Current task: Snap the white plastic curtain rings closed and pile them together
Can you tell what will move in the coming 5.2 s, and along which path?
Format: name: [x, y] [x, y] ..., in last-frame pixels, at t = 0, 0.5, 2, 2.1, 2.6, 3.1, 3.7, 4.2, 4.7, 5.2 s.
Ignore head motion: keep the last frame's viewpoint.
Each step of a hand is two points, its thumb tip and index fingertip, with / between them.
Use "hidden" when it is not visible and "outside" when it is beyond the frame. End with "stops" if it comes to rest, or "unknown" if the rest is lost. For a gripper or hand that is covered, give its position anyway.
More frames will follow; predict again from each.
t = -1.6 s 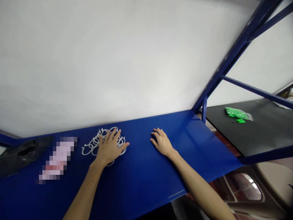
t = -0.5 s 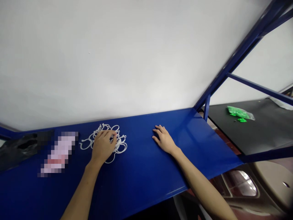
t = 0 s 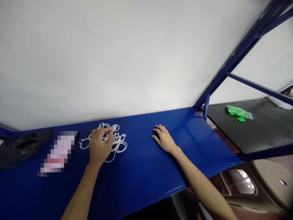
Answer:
white plastic curtain ring: [109, 133] [139, 140] [153, 137] [158, 135] [159, 134] stops
white plastic curtain ring: hidden hidden hidden hidden [116, 139] [138, 141] [142, 144] [142, 149] [161, 133] [161, 133]
left hand: [112, 131]/[112, 130] [142, 147]/[145, 146] [125, 138]/[127, 134] [121, 138]/[120, 134] [121, 137]/[119, 134] [140, 144]/[137, 136] [138, 142]/[137, 143] [137, 145]/[138, 150] [124, 140]/[123, 138] [133, 141]/[133, 140]
right hand: [153, 135]/[152, 130] [144, 142]/[144, 141] [153, 134]/[151, 134] [158, 131]/[156, 132] [155, 132]/[153, 130] [140, 157]/[140, 145] [145, 143]/[143, 141] [144, 149]/[141, 150] [161, 130]/[158, 127] [142, 149]/[142, 140]

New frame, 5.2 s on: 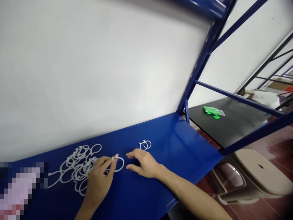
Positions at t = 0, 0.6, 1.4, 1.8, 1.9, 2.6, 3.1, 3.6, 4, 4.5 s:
white plastic curtain ring: [118, 163] [125, 164] [131, 157] [144, 144] [145, 144] [145, 144] [145, 144] [145, 144] hidden hidden
white plastic curtain ring: hidden hidden hidden hidden hidden [122, 163] [126, 163] [123, 165] [132, 157] [143, 147]
left hand: [117, 160]/[118, 158] [124, 162]/[127, 157] [117, 161]/[118, 153] [107, 162]/[107, 164] [108, 161]/[108, 162] [119, 159]/[123, 159] [123, 162]/[124, 159] [120, 163]/[122, 162] [114, 161]/[118, 154] [117, 161]/[116, 160]
right hand: [128, 167]/[127, 156] [129, 164]/[126, 163] [135, 154]/[131, 154] [148, 140]/[147, 137] [147, 140]/[146, 137] [127, 162]/[127, 162] [129, 160]/[130, 159] [128, 165]/[126, 167] [135, 152]/[132, 152] [146, 140]/[145, 136]

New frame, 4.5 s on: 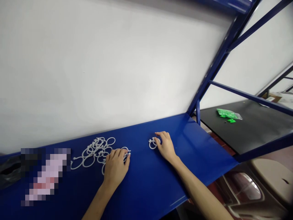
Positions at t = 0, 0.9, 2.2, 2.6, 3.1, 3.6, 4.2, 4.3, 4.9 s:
left hand: [128, 154]/[128, 153] [128, 154]/[127, 157] [130, 154]/[128, 155] [131, 155]/[125, 147] [129, 159]/[132, 147] [132, 155]/[130, 147] [136, 159]/[136, 150] [136, 159]/[136, 149] [131, 154]/[132, 153]
right hand: [155, 138]/[154, 133] [137, 155]/[136, 152] [139, 157]/[137, 154] [139, 163]/[138, 160] [140, 159]/[140, 157] [135, 165]/[136, 156] [137, 157]/[137, 157] [136, 158]/[136, 158] [138, 157]/[136, 150]

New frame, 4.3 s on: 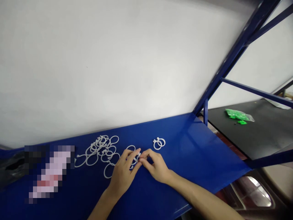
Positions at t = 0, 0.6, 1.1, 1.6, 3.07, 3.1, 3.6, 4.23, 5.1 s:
white plastic curtain ring: [136, 159] [139, 157] [139, 161] [158, 139] stops
white plastic curtain ring: hidden hidden hidden hidden [138, 161] [139, 161] [156, 141] [151, 142] [151, 142]
white plastic curtain ring: hidden hidden hidden hidden hidden hidden hidden [132, 152] [139, 157]
left hand: [140, 160]/[141, 150] [135, 155]/[136, 153] [137, 158]/[138, 159] [129, 155]/[131, 153] [136, 158]/[139, 160] [136, 158]/[139, 160] [132, 157]/[135, 156] [128, 151]/[126, 152] [139, 161]/[139, 152]
right hand: [141, 159]/[141, 159] [143, 158]/[141, 151] [143, 161]/[139, 162] [160, 136]/[158, 133] [142, 162]/[140, 163] [142, 162]/[139, 163] [156, 137]/[154, 135] [150, 146]/[148, 142] [144, 157]/[141, 152]

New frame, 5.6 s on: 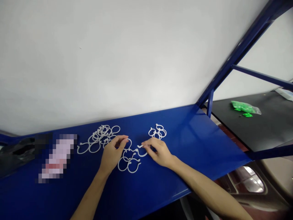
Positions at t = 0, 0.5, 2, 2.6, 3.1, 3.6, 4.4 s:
white plastic curtain ring: [142, 151] [141, 147] [156, 132] hidden hidden hidden hidden
white plastic curtain ring: hidden hidden hidden [137, 145] [143, 147] [141, 148] [156, 131]
left hand: [127, 138]/[127, 137] [138, 145]/[140, 143] [124, 141]/[125, 141] [133, 145]/[136, 138] [138, 146]/[140, 147] [139, 146]/[141, 145] [129, 148]/[137, 142]
right hand: [145, 147]/[141, 146] [145, 147]/[141, 145] [155, 131]/[153, 127] [141, 150]/[142, 148] [146, 144]/[142, 141] [145, 146]/[140, 144] [155, 132]/[151, 130]

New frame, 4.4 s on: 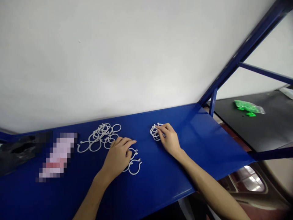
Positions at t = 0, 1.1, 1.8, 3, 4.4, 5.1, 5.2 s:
white plastic curtain ring: hidden [139, 146] [142, 151] [169, 127] stops
white plastic curtain ring: [134, 167] [134, 167] [134, 167] [139, 148] [164, 130] hidden hidden
white plastic curtain ring: hidden hidden hidden hidden [127, 159] [141, 148] [141, 148]
left hand: [131, 148]/[139, 142] [134, 142]/[134, 144] [139, 147]/[140, 151] [135, 142]/[134, 146] [128, 154]/[132, 153] [139, 144]/[138, 142] [139, 143]/[138, 140]
right hand: [157, 132]/[153, 129] [142, 149]/[142, 141] [146, 151]/[141, 152] [151, 138]/[149, 133] [161, 126]/[160, 123] [144, 148]/[141, 141] [145, 146]/[144, 140]

